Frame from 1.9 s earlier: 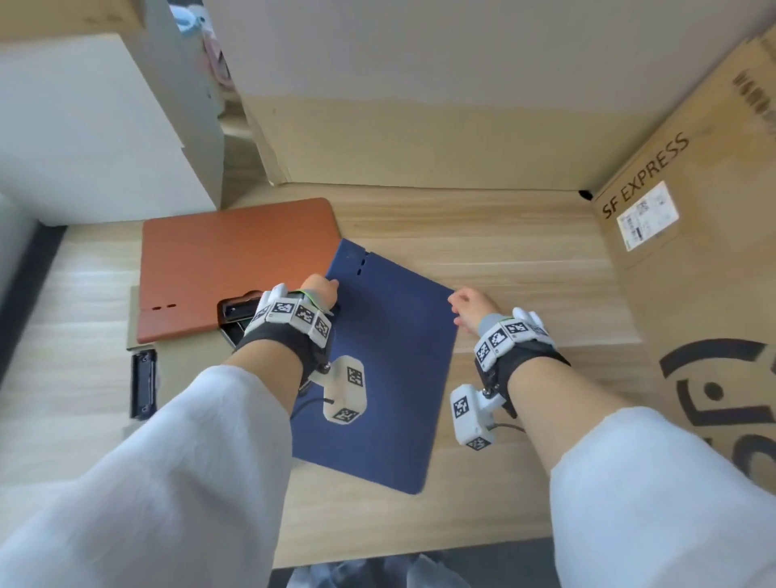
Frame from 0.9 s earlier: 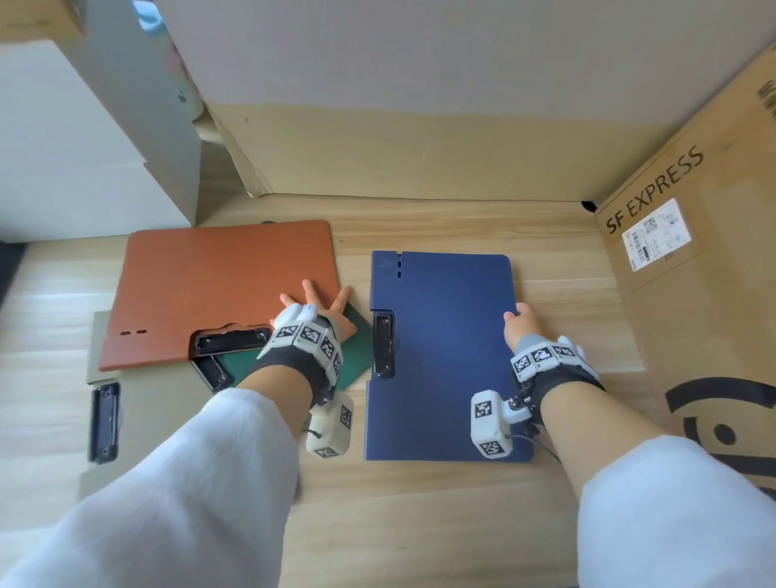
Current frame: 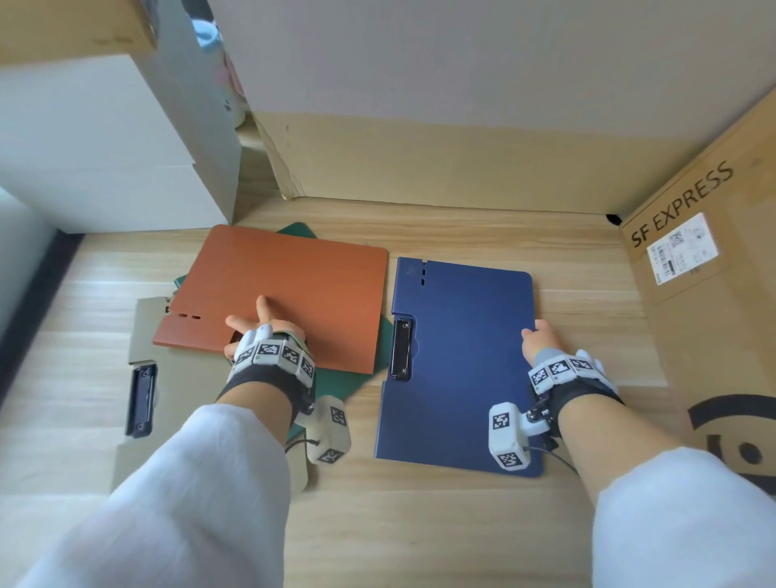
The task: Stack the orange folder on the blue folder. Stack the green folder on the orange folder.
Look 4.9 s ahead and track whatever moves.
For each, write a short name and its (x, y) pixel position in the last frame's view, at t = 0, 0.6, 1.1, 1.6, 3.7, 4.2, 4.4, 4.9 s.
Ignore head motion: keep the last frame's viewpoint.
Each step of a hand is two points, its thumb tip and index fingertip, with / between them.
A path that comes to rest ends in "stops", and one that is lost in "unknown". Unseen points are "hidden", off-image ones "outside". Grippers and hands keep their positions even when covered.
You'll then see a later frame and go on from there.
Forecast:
orange folder: (284, 298) (280, 304) (348, 327) (438, 367) (460, 375) stops
green folder: (339, 383) (339, 383) (339, 383) (339, 383) (293, 316) (279, 315) (268, 313) (378, 335)
left hand: (297, 339)/(253, 298) (230, 325)/(189, 280) (284, 309)/(278, 261) (375, 335)/(354, 286) (253, 345)/(234, 336) (237, 320)/(211, 314) (205, 310)/(182, 302) (312, 312)/(296, 301)
right hand: (528, 333)/(531, 328) (528, 342)/(528, 324) (517, 343)/(517, 325) (516, 353)/(522, 342) (520, 351)/(528, 327) (522, 349)/(527, 324) (524, 349)/(528, 323) (490, 332)/(494, 322)

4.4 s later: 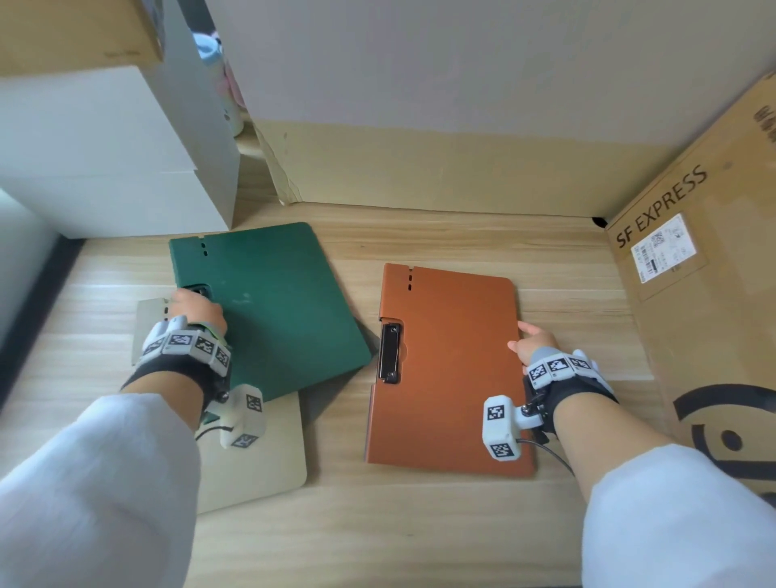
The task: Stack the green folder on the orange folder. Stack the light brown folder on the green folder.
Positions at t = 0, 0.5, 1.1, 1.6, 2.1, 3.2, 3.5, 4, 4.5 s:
green folder: (267, 313) (373, 334) (430, 356) (428, 364) (411, 370) stops
light brown folder: (261, 455) (261, 455) (261, 455) (261, 455) (261, 455) (249, 342) (250, 348) (246, 327) (351, 333)
left hand: (205, 310)/(182, 303) (310, 312)/(294, 302) (367, 336)/(350, 317) (363, 342)/(351, 319) (316, 342)/(294, 304) (244, 333)/(233, 309) (206, 346)/(185, 336) (175, 310)/(158, 313) (285, 300)/(271, 299)
right hand: (515, 346)/(519, 321) (482, 330)/(486, 320) (481, 333)/(486, 328) (480, 339)/(487, 330) (478, 341)/(493, 331) (478, 339)/(492, 330) (479, 341)/(494, 330) (476, 341)/(488, 333) (487, 313)/(487, 337)

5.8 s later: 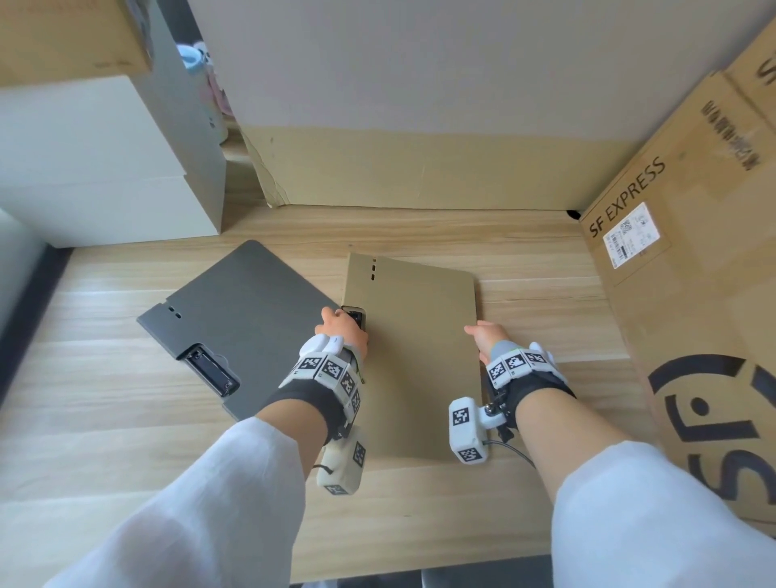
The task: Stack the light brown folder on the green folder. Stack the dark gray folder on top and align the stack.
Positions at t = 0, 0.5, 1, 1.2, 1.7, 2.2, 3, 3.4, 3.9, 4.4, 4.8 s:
green folder: hidden hidden hidden hidden hidden hidden hidden hidden hidden (346, 151) (336, 165)
light brown folder: (412, 354) (417, 358) (417, 358) (417, 358) (417, 358) (417, 358) (417, 358) (402, 313) (381, 244) (354, 157) (347, 173)
dark gray folder: (249, 325) (249, 325) (248, 323) (249, 320) (250, 315) (239, 289) (418, 352) (428, 358) (405, 314) (345, 244) (311, 251)
left hand: (351, 336)/(339, 330) (299, 346)/(297, 322) (232, 377)/(261, 321) (225, 359)/(230, 327) (232, 348)/(211, 343) (188, 308)/(164, 306) (356, 336)/(335, 314) (369, 335)/(340, 308) (368, 300)/(345, 308) (324, 265)/(283, 223) (324, 286)/(293, 255)
right hand: (463, 330)/(474, 324) (469, 333)/(476, 325) (484, 337)/(490, 322) (486, 333)/(490, 322) (486, 337)/(491, 322) (487, 338)/(491, 323) (467, 321)/(477, 335) (468, 331)/(480, 326) (459, 292)/(464, 264) (438, 262)/(449, 221) (417, 278)/(450, 255)

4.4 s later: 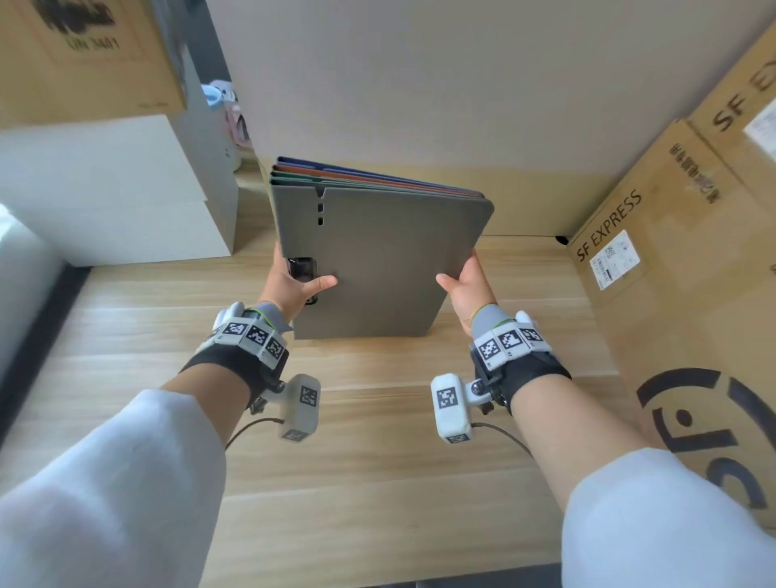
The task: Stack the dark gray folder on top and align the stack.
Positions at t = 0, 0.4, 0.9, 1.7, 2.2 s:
light brown folder: (367, 188) (359, 201) hidden hidden hidden
dark gray folder: (376, 261) (369, 273) (427, 285) (536, 285) (534, 286)
left hand: (334, 284)/(297, 245) (333, 303)/(305, 274) (397, 291)/(368, 299) (526, 287)/(495, 307) (521, 287)/(471, 296)
right hand: (440, 281)/(449, 244) (420, 296)/(450, 275) (472, 292)/(496, 284) (575, 290)/(588, 286) (571, 293)/(588, 286)

